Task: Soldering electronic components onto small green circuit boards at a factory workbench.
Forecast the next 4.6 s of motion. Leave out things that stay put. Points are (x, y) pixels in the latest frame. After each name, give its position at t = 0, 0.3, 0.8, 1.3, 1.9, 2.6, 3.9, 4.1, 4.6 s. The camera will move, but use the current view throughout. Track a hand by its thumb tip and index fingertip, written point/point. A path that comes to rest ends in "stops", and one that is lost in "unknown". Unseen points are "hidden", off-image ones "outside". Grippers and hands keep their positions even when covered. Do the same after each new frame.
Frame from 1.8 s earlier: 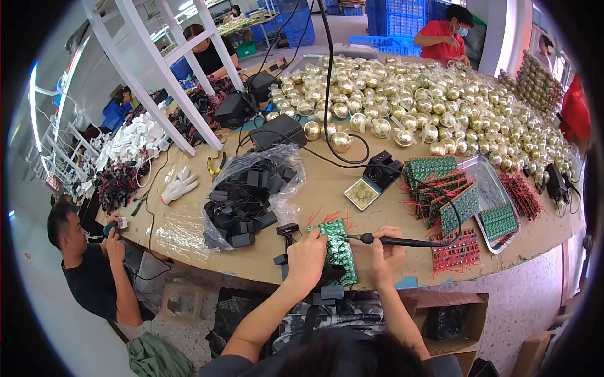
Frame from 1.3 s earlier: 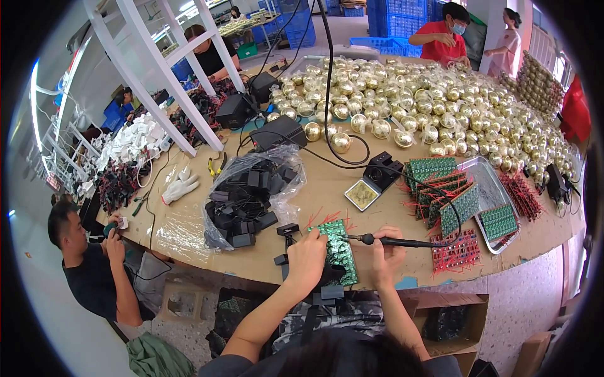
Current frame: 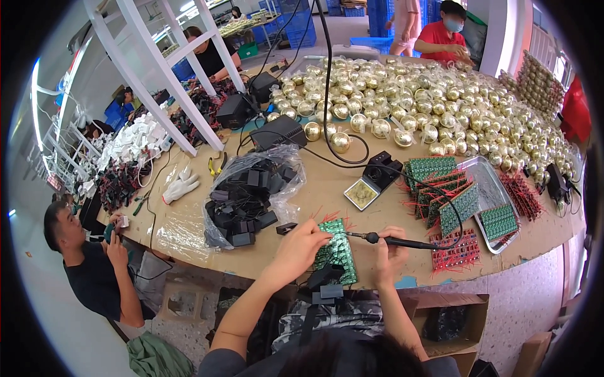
left hand: (326, 243)/(327, 237) (332, 247)/(334, 241) (327, 244)/(326, 239) (330, 241)/(328, 239) (332, 239)/(330, 236) (332, 240)/(331, 238) (332, 241)/(332, 238) (333, 243)/(333, 240) (312, 264)/(308, 243)

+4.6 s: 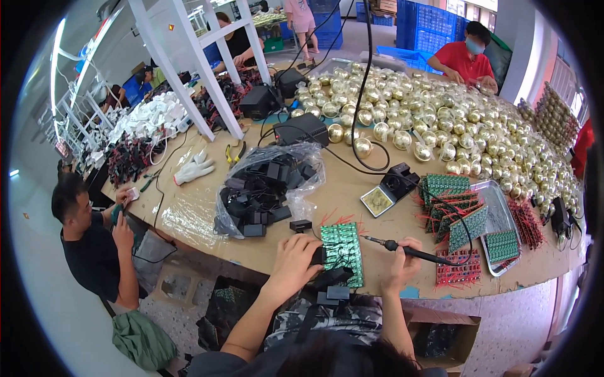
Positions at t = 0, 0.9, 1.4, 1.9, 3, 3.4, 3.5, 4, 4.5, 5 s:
black soldering iron: (410, 251) (412, 253) (412, 253) (388, 244) (372, 245) (369, 246) (372, 246) (382, 246) (389, 247) (391, 247)
small black box with wire leads: hidden hidden (279, 216) (294, 215) (298, 214) stops
left hand: (321, 264)/(320, 243) (254, 208)/(249, 204) (262, 188)/(262, 188) (314, 234)/(315, 230) (318, 236)/(318, 232) (319, 236)/(325, 221) (319, 236)/(325, 222) (319, 236)/(324, 224) (317, 236)/(325, 220) (323, 219)/(320, 213)
right hand: (398, 248)/(401, 245) (402, 249)/(404, 247) (400, 249)/(404, 246) (372, 242)/(377, 238) (356, 244)/(358, 240) (355, 246)/(356, 241) unknown

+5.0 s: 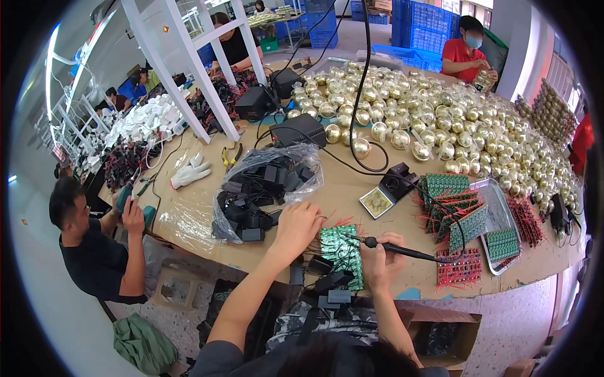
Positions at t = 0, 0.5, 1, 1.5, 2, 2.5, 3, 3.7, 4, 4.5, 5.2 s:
left hand: (321, 220)/(318, 214) (324, 230)/(321, 228) (328, 237)/(322, 236) (327, 237)/(323, 237) (328, 237)/(324, 236) (327, 237)/(324, 235) (327, 237)/(325, 235) (323, 227)/(319, 221) (267, 191)/(267, 180) (265, 194)/(263, 187) (255, 200)/(252, 201)
right hand: (377, 246)/(380, 241) (377, 246)/(381, 241) (369, 246)/(373, 242) (367, 245)/(369, 240) (366, 245)/(368, 241) (366, 245)/(369, 241) (374, 244)/(377, 240) (385, 245)/(389, 241) (387, 245)/(391, 241) unknown

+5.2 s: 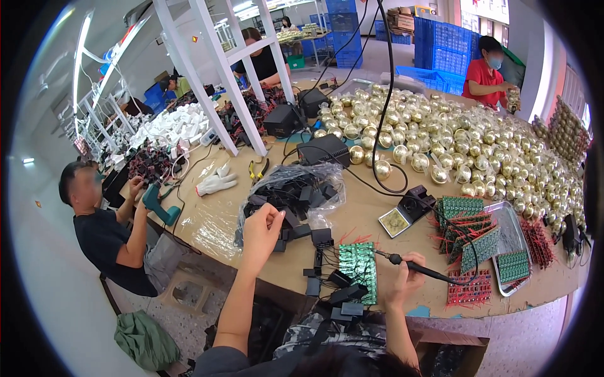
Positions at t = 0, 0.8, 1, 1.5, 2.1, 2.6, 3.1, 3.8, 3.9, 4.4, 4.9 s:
black soldering iron: (413, 266) (414, 266) (414, 266) (404, 267) (400, 266) (399, 267) (410, 267) stops
left hand: (279, 212)/(276, 213) (349, 253)/(349, 248) (353, 257)/(354, 251) (350, 257)/(349, 254) (349, 257)/(347, 255) (349, 257)/(348, 255) (349, 257)/(348, 255) (342, 265)/(345, 262) (343, 266)/(344, 263) (351, 263)/(349, 256) (352, 260)/(352, 254)
right hand: (401, 262)/(404, 259) (403, 262)/(405, 260) (404, 263)/(405, 260) (391, 263)/(395, 259) (385, 264)/(389, 260) (385, 264)/(388, 261) (398, 264)/(402, 260) stops

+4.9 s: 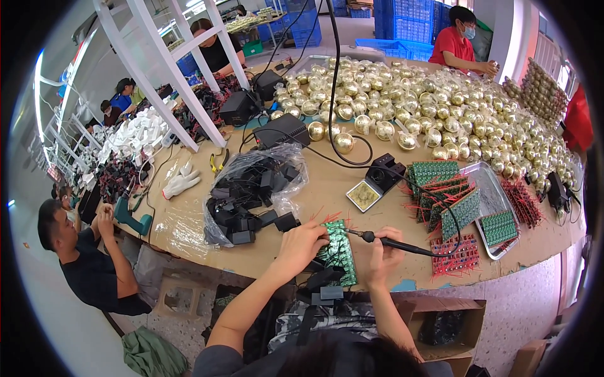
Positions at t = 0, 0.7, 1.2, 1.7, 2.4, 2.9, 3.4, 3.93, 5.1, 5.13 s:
black soldering iron: (389, 242) (377, 241) (376, 242) (384, 241) (387, 241) (389, 241) (391, 238) (389, 244) (396, 243) (396, 243)
left hand: (326, 241)/(325, 236) (322, 239)/(320, 236) (321, 239)/(320, 236) (320, 240)/(319, 237) (320, 240)/(319, 237) (321, 241)/(318, 236) (333, 235)/(330, 230) stops
right hand: (375, 240)/(378, 236) (362, 240)/(365, 237) (361, 241)/(363, 236) (369, 239)/(372, 235) (374, 238)/(377, 234) (375, 238)/(378, 234) (377, 236)/(381, 231) (375, 243)/(378, 236) (382, 241)/(385, 235) (383, 241)/(386, 235)

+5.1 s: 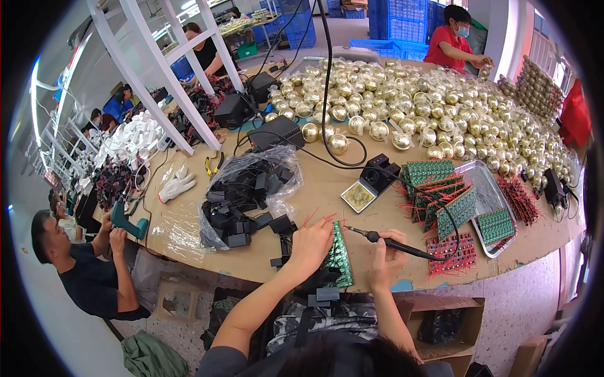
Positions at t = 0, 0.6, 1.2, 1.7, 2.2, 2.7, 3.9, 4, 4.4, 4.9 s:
black soldering iron: (392, 243) (393, 242) (395, 243) (396, 243) (395, 243) (372, 235) (352, 237) (352, 236) (350, 237) (366, 236)
small black box with wire leads: hidden hidden (246, 231) (263, 238) (282, 246) (281, 259) hidden hidden hidden hidden
left hand: (331, 235)/(327, 232) (303, 218)/(300, 213) (248, 205)/(244, 205) (277, 202)/(273, 205) (284, 219)/(281, 218) (293, 232)/(292, 230) stops
right hand: (378, 241)/(381, 235) (382, 240)/(384, 235) (382, 240)/(385, 235) (384, 240)/(386, 235) (383, 240)/(385, 236) (358, 234)/(361, 228) (335, 236)/(335, 230) (335, 236)/(335, 231) (334, 237)/(335, 232) (351, 235)/(353, 230)

